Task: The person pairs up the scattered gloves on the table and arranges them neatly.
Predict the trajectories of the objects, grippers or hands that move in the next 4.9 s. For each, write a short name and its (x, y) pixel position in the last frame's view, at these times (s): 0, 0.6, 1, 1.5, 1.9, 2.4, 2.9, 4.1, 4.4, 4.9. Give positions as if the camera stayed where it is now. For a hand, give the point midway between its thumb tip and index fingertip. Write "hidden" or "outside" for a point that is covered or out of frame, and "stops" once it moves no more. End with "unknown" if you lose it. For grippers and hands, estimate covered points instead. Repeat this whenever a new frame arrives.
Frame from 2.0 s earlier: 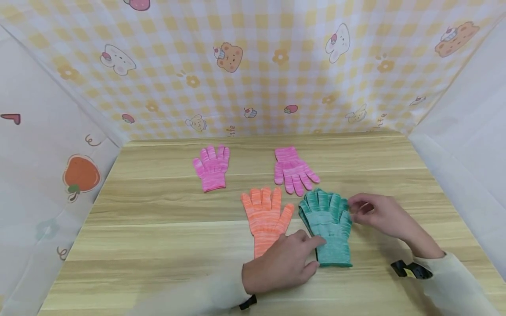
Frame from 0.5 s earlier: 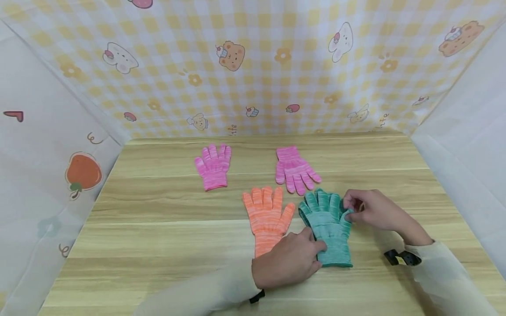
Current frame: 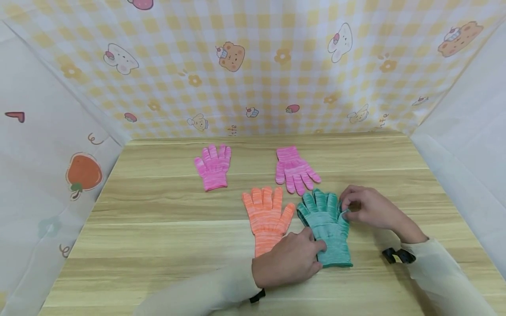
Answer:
left hand: (321, 260) (325, 263) (326, 261) (323, 263) (328, 262) (329, 253) (326, 253) (324, 256) stops
right hand: (342, 217) (342, 217) (342, 213) (333, 202) (334, 202) (335, 198) (332, 195) (336, 202) (335, 200) (325, 192)

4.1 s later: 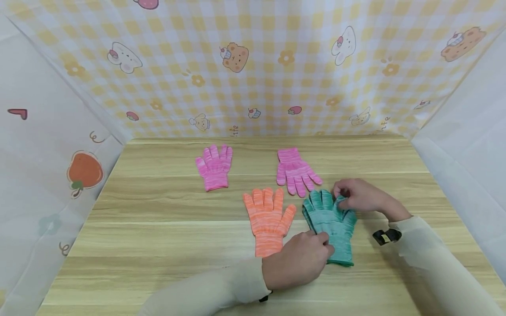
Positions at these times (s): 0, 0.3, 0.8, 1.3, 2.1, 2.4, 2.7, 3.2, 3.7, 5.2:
right hand: (337, 205) (336, 202) (326, 194) (326, 193) (350, 217) (352, 220) (350, 215) (344, 203) (314, 197) (311, 211)

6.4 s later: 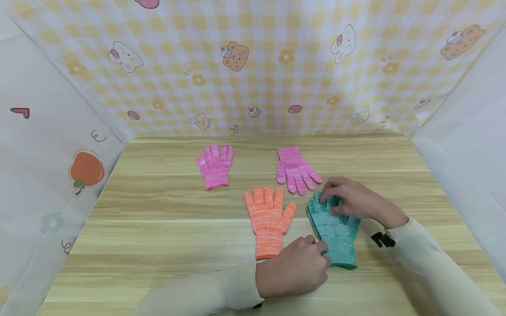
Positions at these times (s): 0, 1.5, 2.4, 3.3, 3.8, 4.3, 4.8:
green knit glove: (335, 230) (341, 217) stops
left hand: (324, 273) (269, 204) (207, 173) (198, 173) (199, 175) stops
right hand: (323, 210) (320, 183) (285, 169) (246, 158) (234, 155) (227, 156) (224, 157)

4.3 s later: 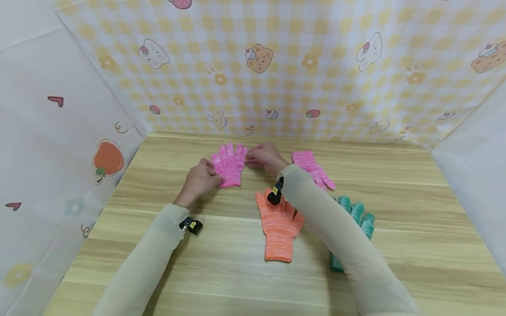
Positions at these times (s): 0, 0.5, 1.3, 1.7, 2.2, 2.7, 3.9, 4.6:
pink knit glove: (229, 166) (229, 167) (229, 170) (229, 171) (229, 173) (229, 176) (227, 202) (227, 214)
left hand: (215, 174) (215, 175) (214, 180) (213, 181) (213, 183) (212, 183) (209, 209) (209, 224)
right hand: (243, 155) (240, 156) (241, 160) (241, 161) (243, 165) (243, 165) (244, 190) (243, 201)

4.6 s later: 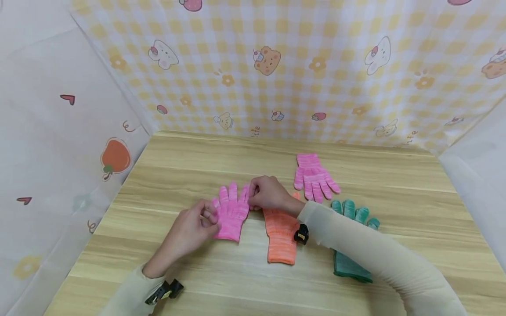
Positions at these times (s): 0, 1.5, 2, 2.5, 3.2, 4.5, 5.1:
pink knit glove: (232, 214) (230, 213) (245, 224) stops
left hand: (214, 224) (212, 228) (229, 207) (256, 183) (279, 168) (291, 179) (292, 178)
right hand: (247, 202) (244, 201) (260, 183) (304, 177) (336, 168) (324, 176) (323, 176)

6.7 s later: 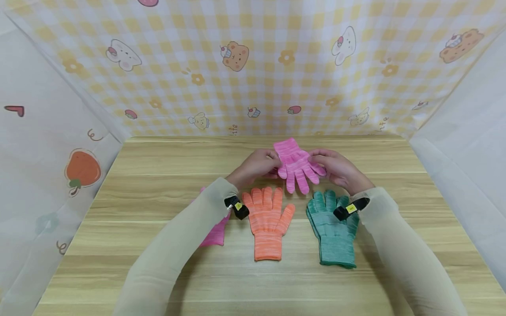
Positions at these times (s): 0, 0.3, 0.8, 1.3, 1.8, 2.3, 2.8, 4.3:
left hand: (279, 166) (278, 166) (276, 166) (271, 167) (268, 168) stops

